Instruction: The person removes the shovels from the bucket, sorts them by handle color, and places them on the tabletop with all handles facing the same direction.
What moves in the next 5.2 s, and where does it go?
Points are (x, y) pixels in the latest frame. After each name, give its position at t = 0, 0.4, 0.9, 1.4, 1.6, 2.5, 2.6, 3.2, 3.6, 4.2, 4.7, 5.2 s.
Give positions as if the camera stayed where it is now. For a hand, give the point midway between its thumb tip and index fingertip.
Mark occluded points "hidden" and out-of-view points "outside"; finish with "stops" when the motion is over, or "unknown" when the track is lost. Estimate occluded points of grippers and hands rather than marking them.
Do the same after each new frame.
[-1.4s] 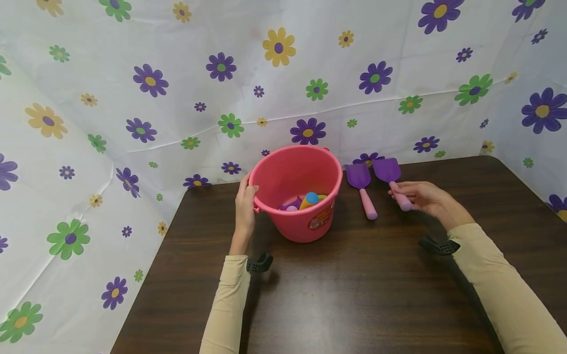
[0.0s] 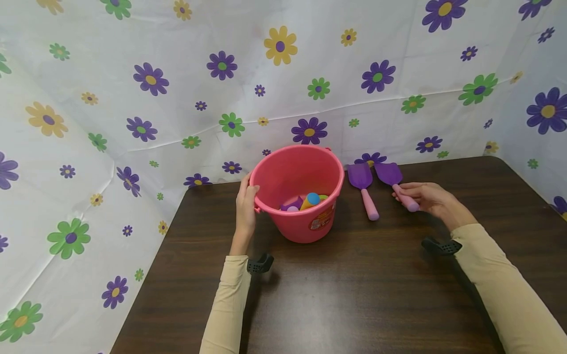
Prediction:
right hand: (402, 186) (402, 186) (404, 188) (404, 194) (404, 195) (405, 195) (405, 196) (408, 186) (407, 172) (384, 158) (374, 154) (360, 152)

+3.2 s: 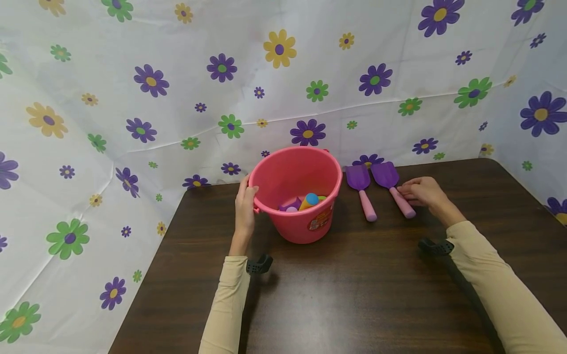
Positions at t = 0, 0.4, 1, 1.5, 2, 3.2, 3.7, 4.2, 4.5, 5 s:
right hand: (405, 187) (404, 173) (382, 159) (371, 155) (358, 153) (321, 163) (296, 173) (275, 188) (275, 191) (273, 196)

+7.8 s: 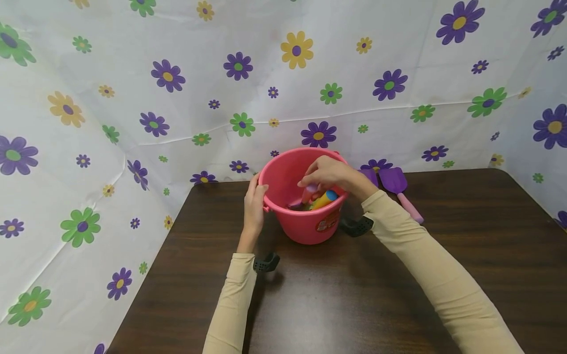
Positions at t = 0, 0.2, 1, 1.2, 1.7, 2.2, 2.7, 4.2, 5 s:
purple shovel with pink handle: (305, 200) (305, 197) (305, 197) (305, 194) (309, 181) (311, 173) (320, 158) (390, 134) (415, 142)
right hand: (301, 184) (302, 181) (304, 182) (309, 177) (325, 166) (330, 161) (343, 153) (425, 136) (446, 148)

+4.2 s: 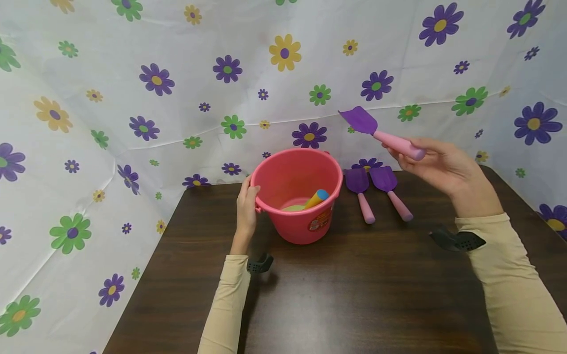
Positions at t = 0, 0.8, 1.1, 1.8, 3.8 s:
purple shovel with pink handle: (377, 134) (403, 140) (406, 147) (411, 160) (421, 182)
right hand: (411, 135) (431, 146) (436, 151) (438, 166) (445, 186)

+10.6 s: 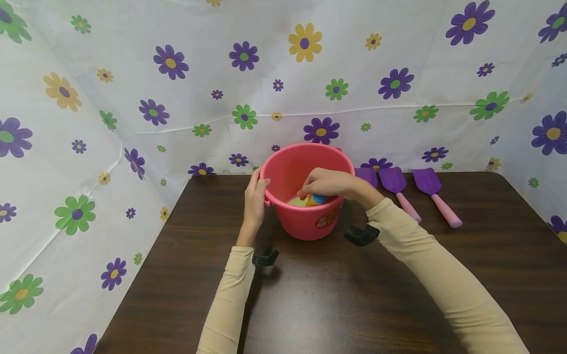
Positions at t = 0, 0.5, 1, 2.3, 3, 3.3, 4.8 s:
green trowel with yellow handle: (309, 202) (307, 202) (306, 203) (305, 203) (303, 200) (302, 199) (333, 160)
right hand: (301, 199) (302, 203) (306, 205) (300, 196) (302, 190) (306, 187) (349, 162)

